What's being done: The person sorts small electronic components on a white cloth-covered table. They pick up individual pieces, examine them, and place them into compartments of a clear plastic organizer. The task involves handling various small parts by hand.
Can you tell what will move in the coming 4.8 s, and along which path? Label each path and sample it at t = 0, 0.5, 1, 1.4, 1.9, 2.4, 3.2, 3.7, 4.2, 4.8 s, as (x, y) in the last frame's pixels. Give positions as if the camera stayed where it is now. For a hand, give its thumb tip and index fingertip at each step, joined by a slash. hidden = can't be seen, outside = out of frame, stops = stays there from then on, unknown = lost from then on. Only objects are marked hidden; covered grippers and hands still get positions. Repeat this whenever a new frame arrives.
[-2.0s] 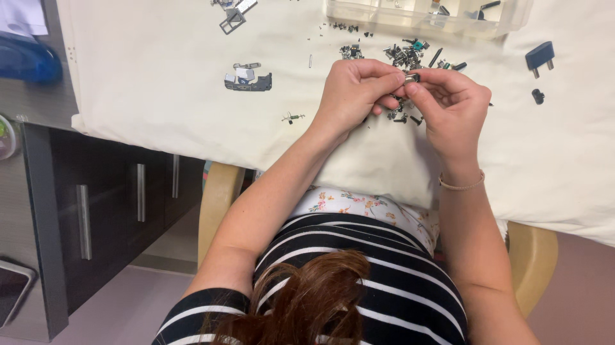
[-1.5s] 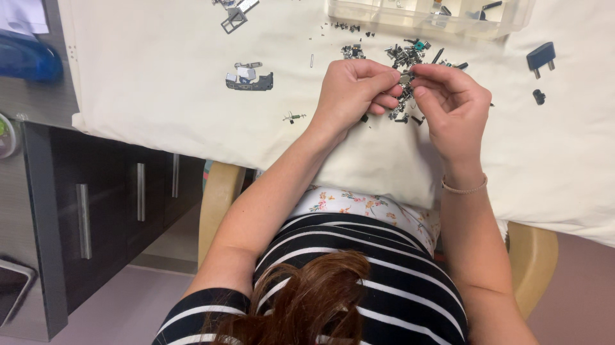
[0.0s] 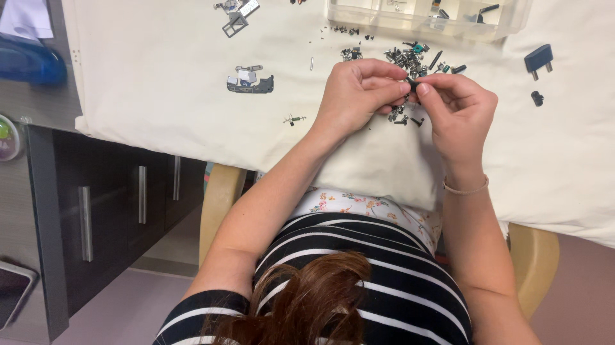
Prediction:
black rectangular speaker module: (411, 84) (406, 83) (409, 88) (405, 82) (410, 84) (409, 83) (405, 92) (405, 104) (399, 102) (394, 95)
left hand: (409, 85)/(407, 79) (399, 91)/(400, 77) (405, 95)/(407, 82) (400, 87)/(403, 72) (404, 91)/(406, 75) (399, 81)/(404, 75) (399, 101)/(398, 84) (399, 107)/(402, 92) (395, 98)/(397, 88) (391, 101)/(394, 81)
right hand: (420, 85)/(419, 83) (425, 88)/(423, 79) (416, 90)/(420, 78) (419, 92)/(417, 78) (413, 89)/(416, 80) (412, 90)/(421, 70) (411, 99)/(414, 85) (404, 108)/(411, 101) (402, 107)/(409, 98) (400, 95)/(404, 90)

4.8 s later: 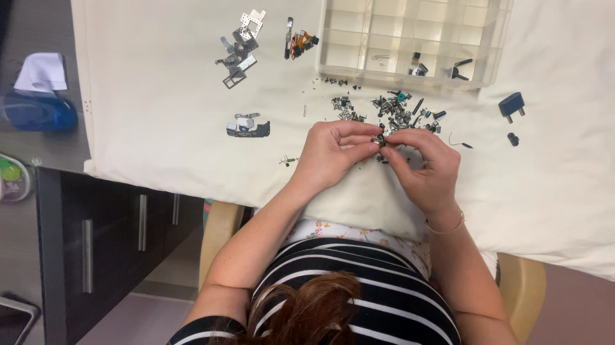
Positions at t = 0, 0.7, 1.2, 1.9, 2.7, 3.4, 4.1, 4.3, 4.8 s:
black rectangular speaker module: (380, 141) (374, 127) (343, 51) (334, 56) stops
small square module with flex tab: (415, 58) (415, 58) (415, 58) (415, 58) (415, 58) (415, 59) (423, 57) (426, 57) (432, 55)
left hand: (377, 147)/(379, 128) (368, 131)/(368, 126) (326, 52)/(338, 55) (321, 52)/(330, 53) (354, 145)/(359, 134) (369, 147)/(368, 143) stops
right hand: (384, 144)/(388, 140) (444, 73)/(433, 69) (436, 89)/(431, 84) (453, 111)/(444, 106) (409, 139)/(412, 133) (451, 70)/(426, 90) (444, 67)/(426, 77) (443, 64)/(429, 77) (442, 54)/(438, 65)

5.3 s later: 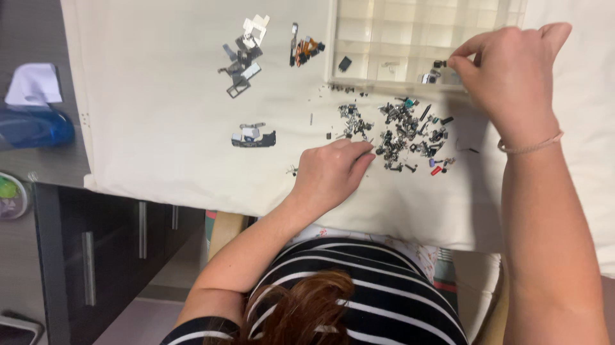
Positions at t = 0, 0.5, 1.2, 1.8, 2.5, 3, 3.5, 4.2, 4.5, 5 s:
tiny round black component: hidden hidden hidden hidden (388, 150) (400, 155) (404, 155) hidden hidden hidden
thin black strip: (425, 113) (425, 113) (425, 113) (425, 113) (425, 113) (425, 113) (425, 113) (425, 113) (425, 112) (422, 136)
left hand: (370, 156)/(369, 151) (373, 150)/(372, 144) (366, 147)/(367, 142) (359, 164)/(360, 152) (373, 163)/(376, 145) (398, 159)/(403, 151) (401, 163)/(402, 147) (357, 148)/(357, 136) (359, 152)/(360, 142) (424, 143)/(425, 136)
right hand: (455, 55)/(454, 66) (470, 73)/(444, 81) (492, 88)/(463, 71) (397, 162)/(408, 152) (390, 152)/(392, 149) (404, 150)/(402, 147) (410, 151)/(407, 144) (451, 120)/(446, 111) (419, 117)/(427, 107) (421, 142)/(424, 139)

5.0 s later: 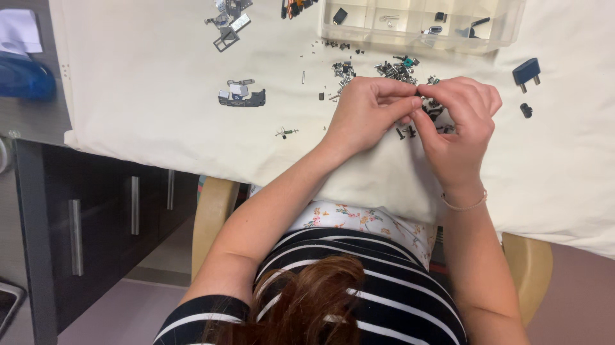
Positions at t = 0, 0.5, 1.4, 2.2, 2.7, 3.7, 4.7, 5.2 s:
thin black strip: (419, 93) (423, 101) (514, 15) (477, 30) (477, 30) (477, 30) hidden hidden
short black cylindrical piece: (447, 83) (447, 83) (447, 83) (464, 78) hidden hidden hidden hidden
left hand: (421, 102)/(423, 96) (416, 106)/(428, 95) (400, 114)/(405, 112) (387, 121)/(391, 122) (387, 125)/(390, 126) (382, 144)/(376, 120) (378, 124)/(379, 106) (389, 122)/(390, 103)
right hand: (417, 100)/(420, 94) (429, 96)/(430, 99) (536, 10)/(534, 4) (468, 83)/(465, 73) (508, 51)/(512, 39) (416, 119)/(401, 117) (431, 126)/(418, 111) (406, 124)/(401, 115)

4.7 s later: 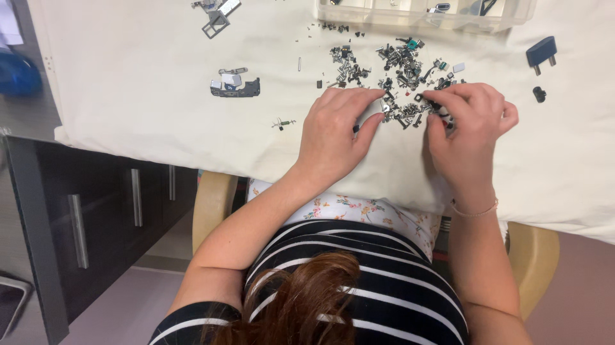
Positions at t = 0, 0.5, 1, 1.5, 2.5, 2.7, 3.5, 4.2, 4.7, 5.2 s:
small clump of metal parts and screws: hidden (403, 107) (423, 95) (421, 97) (424, 93) (420, 94) (425, 98) (421, 95) stops
left hand: (381, 113)/(381, 94) (392, 111)/(394, 91) (409, 104)/(416, 81) (415, 101)/(418, 89) (411, 97)/(419, 89) (411, 94)/(417, 88) (414, 98)/(421, 95) (415, 96)/(419, 99) (411, 95)/(418, 89) (414, 98)/(418, 92)
right hand: (436, 115)/(423, 99) (411, 113)/(404, 103) (429, 101)/(421, 83) (426, 98)/(421, 82) (433, 95)/(431, 89) (427, 96)/(430, 89) (436, 93)/(435, 88) (426, 94)/(428, 96) (433, 101)/(433, 89) (430, 94)/(429, 94)

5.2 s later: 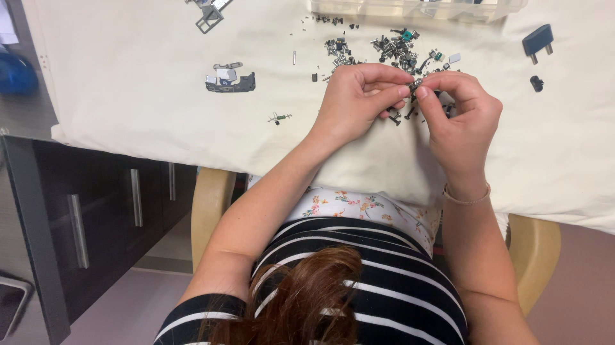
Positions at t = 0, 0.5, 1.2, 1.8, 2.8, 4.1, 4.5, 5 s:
left hand: (409, 91)/(412, 84) (389, 91)/(400, 89) (410, 85)/(414, 82) (409, 88)/(416, 81) (412, 94)/(416, 97) (411, 93)/(416, 80) (410, 93)/(412, 89) (405, 92)/(409, 86)

